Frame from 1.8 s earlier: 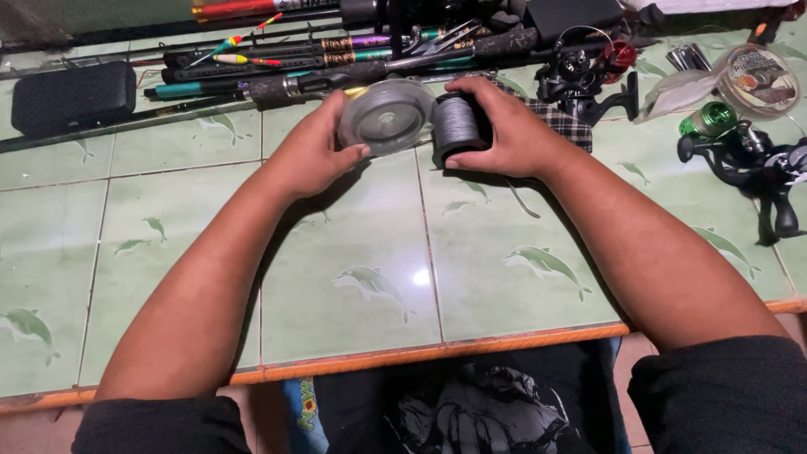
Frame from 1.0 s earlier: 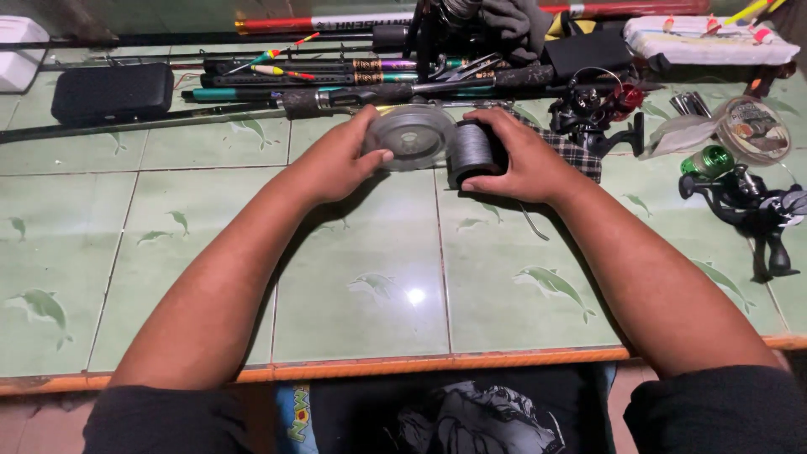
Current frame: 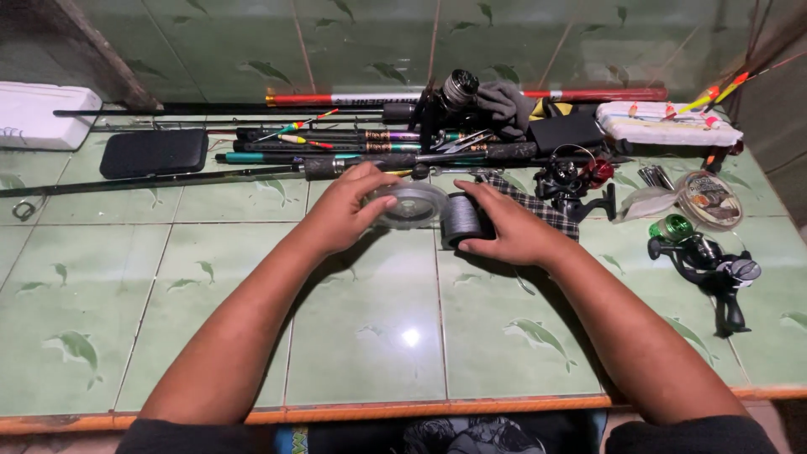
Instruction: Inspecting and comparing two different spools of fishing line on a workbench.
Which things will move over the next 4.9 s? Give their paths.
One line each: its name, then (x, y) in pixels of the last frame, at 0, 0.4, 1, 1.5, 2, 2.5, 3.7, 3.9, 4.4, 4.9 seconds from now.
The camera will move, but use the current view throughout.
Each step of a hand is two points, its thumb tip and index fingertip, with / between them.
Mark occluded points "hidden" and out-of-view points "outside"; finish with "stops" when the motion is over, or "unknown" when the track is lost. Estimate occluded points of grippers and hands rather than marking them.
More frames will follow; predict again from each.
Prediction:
left hand: (393, 202)/(400, 183) (384, 194)/(392, 174) (374, 220)/(369, 209) (373, 209)/(377, 188) (377, 216)/(379, 194) (380, 218)/(381, 197) (384, 201)/(391, 196) (379, 199)/(380, 178) (385, 203)/(386, 167) (383, 216)/(381, 176)

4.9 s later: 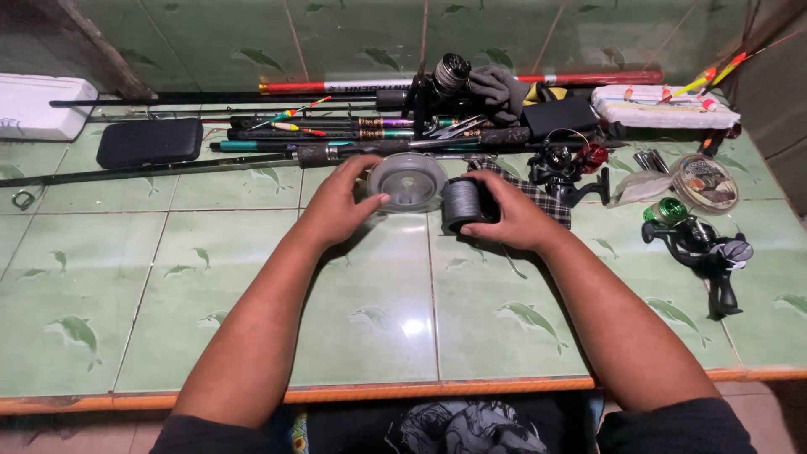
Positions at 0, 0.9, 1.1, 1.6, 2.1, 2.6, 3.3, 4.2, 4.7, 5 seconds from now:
left hand: (386, 200)/(384, 161) (384, 203)/(386, 180) (394, 207)/(391, 165) (383, 207)/(384, 191) (386, 207)/(384, 185) (380, 202)/(375, 185) (387, 184)/(389, 160) (396, 200)/(391, 168) (388, 195)/(379, 181) (400, 212)/(385, 189)

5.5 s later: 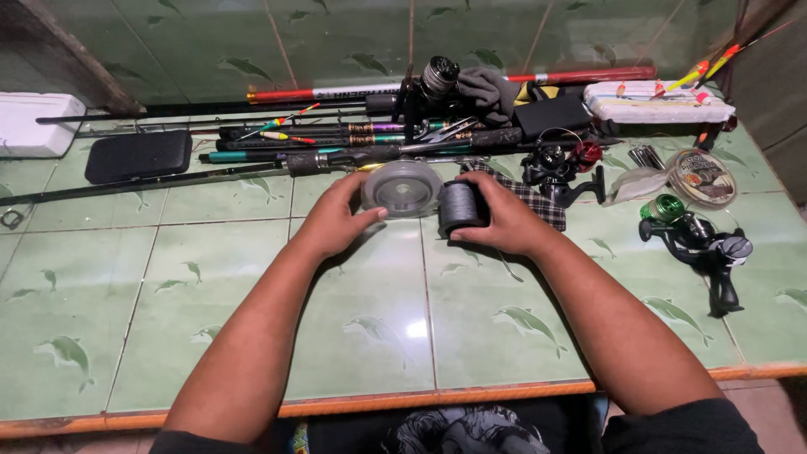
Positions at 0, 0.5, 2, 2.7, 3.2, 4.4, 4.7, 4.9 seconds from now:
black spool of grey braided line: (460, 209) (458, 212) (463, 209) (461, 210) (472, 191) (460, 210) stops
left hand: (384, 215)/(380, 181) (387, 225)/(380, 187) (395, 224)/(381, 205) (381, 206)/(377, 185) (377, 198)/(376, 181) (388, 200)/(385, 184) (383, 197)/(383, 178) (378, 197)/(375, 178)
right hand: (457, 241)/(460, 180) (457, 241)/(457, 183) (455, 241)/(455, 178) (453, 241)/(454, 177) (458, 220)/(476, 162) (454, 239)/(458, 178) stops

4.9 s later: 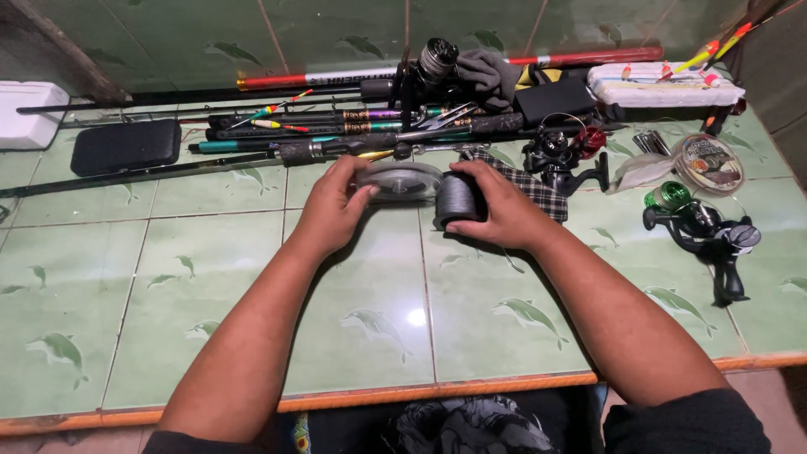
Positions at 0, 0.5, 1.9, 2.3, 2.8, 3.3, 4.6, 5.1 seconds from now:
left hand: (374, 188)/(371, 168) (377, 191)/(381, 172) (378, 190)/(373, 175) (372, 184)/(374, 163) (367, 201)/(363, 186) (372, 193)/(372, 175) (364, 208)/(358, 190) (362, 205)/(363, 183)

